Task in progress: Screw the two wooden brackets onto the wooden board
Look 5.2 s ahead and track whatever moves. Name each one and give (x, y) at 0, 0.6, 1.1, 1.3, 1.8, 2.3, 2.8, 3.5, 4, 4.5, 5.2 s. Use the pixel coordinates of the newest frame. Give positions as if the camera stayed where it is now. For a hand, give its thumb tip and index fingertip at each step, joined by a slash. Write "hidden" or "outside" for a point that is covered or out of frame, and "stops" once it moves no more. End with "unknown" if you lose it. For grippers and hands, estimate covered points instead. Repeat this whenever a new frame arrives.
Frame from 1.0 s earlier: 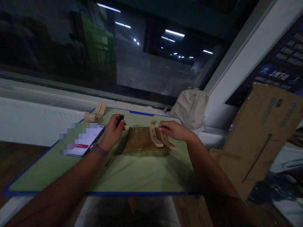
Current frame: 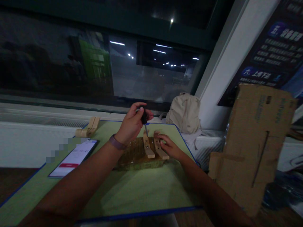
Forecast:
black-handled screwdriver: (144, 120) (148, 131) stops
left hand: (145, 107)/(145, 106) (151, 125)/(150, 123) (152, 126)/(151, 122) (153, 126)/(152, 123) (152, 126)/(153, 123) (153, 127)/(153, 124) (155, 130)/(150, 124) (155, 129)/(150, 124) (155, 130)/(150, 124) (156, 130)/(152, 125) (152, 128)/(152, 120)

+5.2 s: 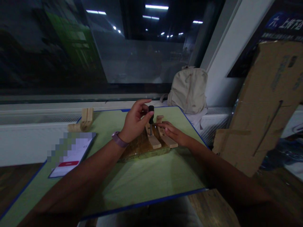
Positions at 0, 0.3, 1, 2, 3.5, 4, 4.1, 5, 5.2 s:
left hand: (154, 112)/(152, 103) (155, 113)/(148, 108) (155, 113)/(153, 107) (154, 113)/(158, 107) (157, 115)/(156, 111) (158, 116)/(156, 109) stops

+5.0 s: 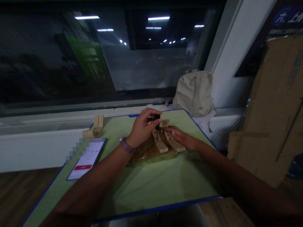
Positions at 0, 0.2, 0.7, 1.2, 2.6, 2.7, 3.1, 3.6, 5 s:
left hand: (163, 120)/(161, 115) (161, 118)/(161, 113) (161, 119)/(158, 115) (162, 120)/(160, 115) (157, 119)/(152, 109) (156, 120)/(156, 113) (159, 120)/(159, 113) (160, 121)/(158, 116) (155, 119)/(157, 113)

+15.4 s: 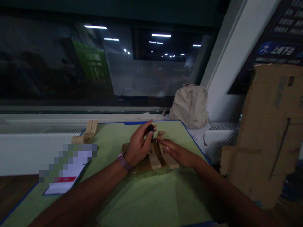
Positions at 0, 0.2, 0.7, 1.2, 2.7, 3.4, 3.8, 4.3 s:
left hand: (151, 133)/(154, 123) (155, 137)/(156, 129) (152, 135)/(153, 127) (151, 134)/(153, 125) (153, 134)/(153, 124) (150, 133)/(153, 124) (154, 134)/(156, 126) (155, 135)/(155, 127)

